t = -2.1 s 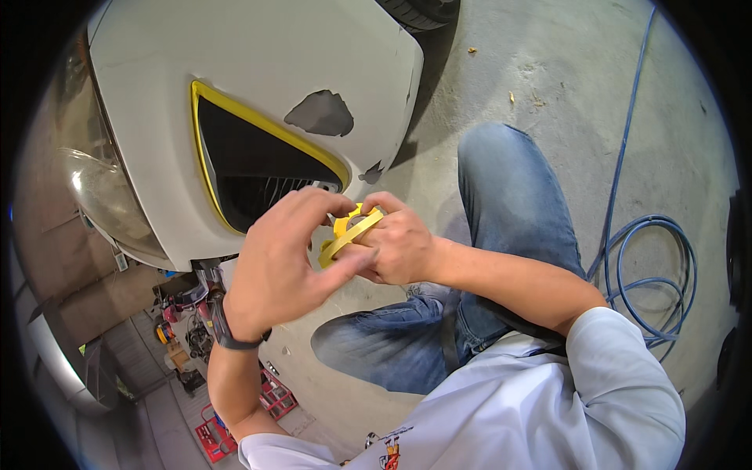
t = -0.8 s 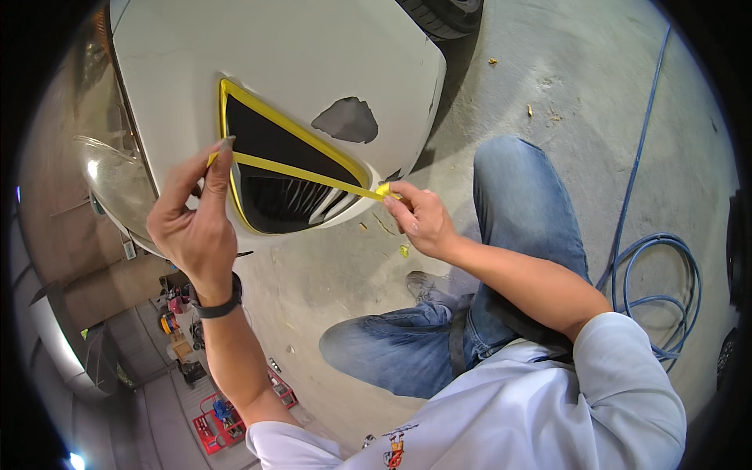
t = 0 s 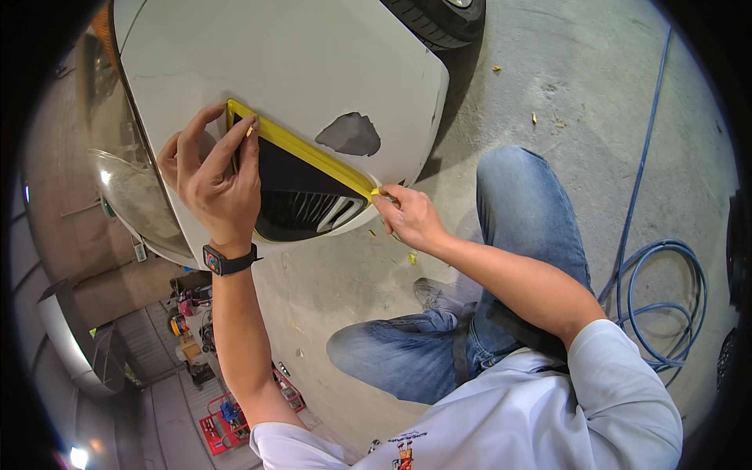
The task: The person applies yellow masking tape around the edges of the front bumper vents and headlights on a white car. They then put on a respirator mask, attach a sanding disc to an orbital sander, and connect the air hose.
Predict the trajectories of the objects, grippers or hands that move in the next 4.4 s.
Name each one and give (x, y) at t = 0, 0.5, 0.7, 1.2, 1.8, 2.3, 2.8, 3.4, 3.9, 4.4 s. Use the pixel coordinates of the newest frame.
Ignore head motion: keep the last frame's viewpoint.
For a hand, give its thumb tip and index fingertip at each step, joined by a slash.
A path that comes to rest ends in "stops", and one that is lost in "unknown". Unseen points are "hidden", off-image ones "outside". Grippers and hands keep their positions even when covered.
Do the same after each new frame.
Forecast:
yellow masking tape roll: (383, 197) (381, 197) (384, 195) (379, 197) (376, 223) (399, 262) (386, 226) (369, 200) (363, 203) (389, 233)
left hand: (248, 133)/(249, 117) (233, 107)/(184, 87) (258, 122)/(223, 86) (339, 190)/(314, 143) (348, 219)/(366, 184) (353, 221)/(371, 200) (372, 232)/(366, 217) (247, 133)/(239, 128) (304, 154)/(263, 118) (366, 202)/(328, 164)
right hand: (376, 200)/(377, 204) (374, 198)/(377, 204) (376, 195)/(378, 204) (373, 194)/(374, 203) (373, 211)/(371, 224) (387, 241)/(380, 250) (379, 244)/(380, 203) (366, 198)/(364, 204) (359, 194)/(362, 212) (396, 238)/(388, 232)

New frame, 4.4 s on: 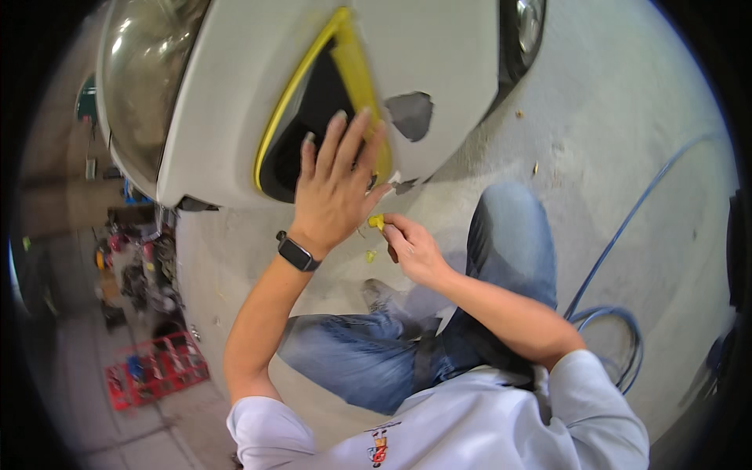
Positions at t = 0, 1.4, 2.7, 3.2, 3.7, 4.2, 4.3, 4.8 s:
yellow masking tape roll: (381, 224) (325, 22) (425, 9) (528, 118) (493, 226) (481, 245) (480, 245) (455, 244)
left hand: (380, 186)/(366, 131) (271, 180)/(271, 186) (378, 95)/(346, 40) (398, 93)/(350, 42) (344, 179)/(303, 175) (378, 189)/(347, 194) (404, 185)/(366, 188) (448, 280)/(431, 248)
right hand: (388, 232)/(377, 223) (285, 23)/(298, 9) (398, 13)/(394, 6) (501, 123)/(506, 118) (489, 229)/(488, 225) (486, 250)/(476, 247) (484, 251)/(475, 248) (462, 252)/(453, 242)

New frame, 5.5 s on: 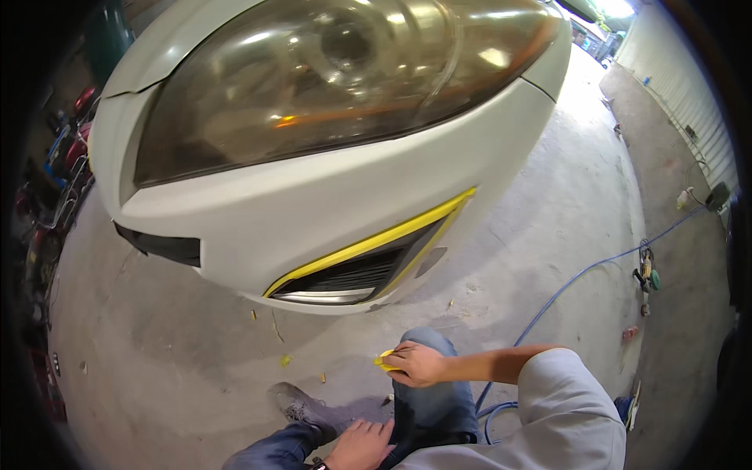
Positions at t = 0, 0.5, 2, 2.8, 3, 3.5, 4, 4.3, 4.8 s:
yellow masking tape roll: (389, 361) (391, 370) (223, 195) outside outside outside outside (219, 1) hidden
left hand: (395, 449)/(393, 424) (390, 452)/(391, 424) (179, 196)/(150, 222) (141, 208)/(88, 182) (107, 245)/(74, 264) (191, 210)/(172, 255) (332, 401)/(302, 371) (304, 435)/(283, 399) (64, 133)/(177, 155)
right hand: (392, 375)/(384, 362) (400, 383)/(394, 371) (307, 255)/(252, 215) outside outside outside (253, 24)/(217, 16) (246, 39)/(226, 31) unknown

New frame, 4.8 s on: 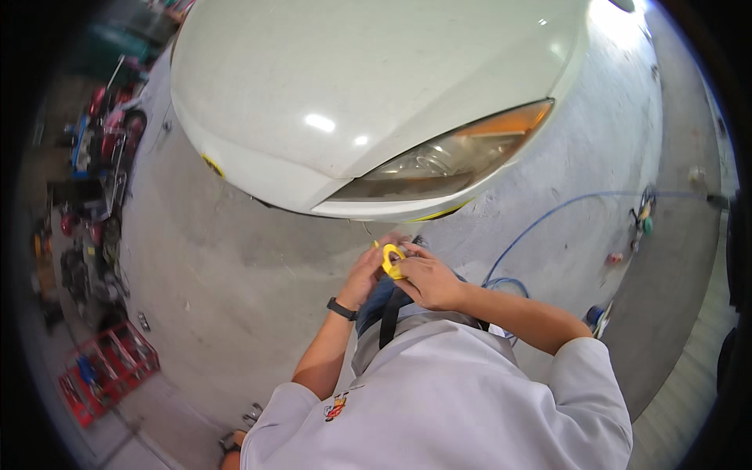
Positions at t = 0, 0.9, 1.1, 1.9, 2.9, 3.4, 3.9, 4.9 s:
yellow masking tape roll: (394, 261) (431, 188) (424, 61) (424, 39) stops
left hand: (375, 248)/(391, 233) (424, 174)/(437, 166) (420, 70)/(431, 56) (463, 237)/(466, 215) (453, 311)/(448, 309) (428, 359)/(422, 355) (334, 366)/(336, 366) (137, 242)/(135, 243)
right hand: (400, 282)/(394, 272) (409, 252)/(442, 239) (427, 271)/(456, 260) (496, 314)/(482, 313) (566, 303)/(563, 304) (525, 291)/(522, 285) (377, 253)/(383, 247) (213, 188)/(220, 185)

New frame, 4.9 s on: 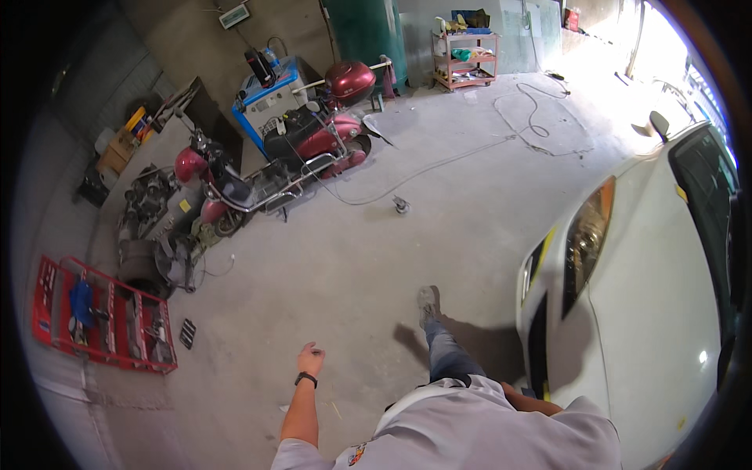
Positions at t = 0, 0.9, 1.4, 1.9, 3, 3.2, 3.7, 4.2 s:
gray respirator mask with blue straps: (303, 121) (303, 121) (314, 97) (297, 81) (413, 79) (401, 86) (436, 225) (407, 350)
left hand: (326, 355)/(315, 346) (327, 144)/(314, 130) (318, 110)/(305, 107) (280, 97)/(292, 95) (379, 88)/(406, 91) (377, 93)/(406, 101) (407, 217)/(418, 223) (426, 301)/(418, 307)
right hand: (489, 391)/(491, 388) (434, 231)/(438, 240) (399, 199)/(407, 208) (418, 189)/(424, 195) (439, 123)/(443, 131) (436, 137)/(423, 149) (443, 252)/(426, 255) (404, 384)/(403, 376)

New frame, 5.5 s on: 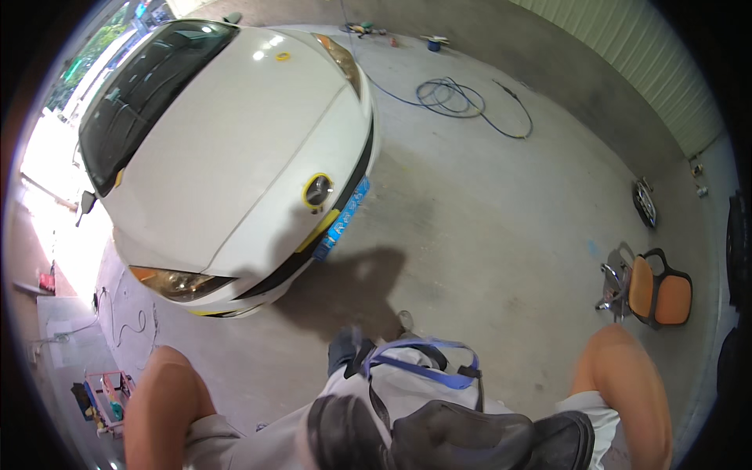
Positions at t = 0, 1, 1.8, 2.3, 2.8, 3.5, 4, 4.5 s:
gray respirator mask with blue straps: (447, 437) (560, 113) (623, 113) (626, 114) (629, 115) (618, 326) outside hidden
right hand: outside (640, 126)/(633, 119) (661, 109)/(660, 104) unknown

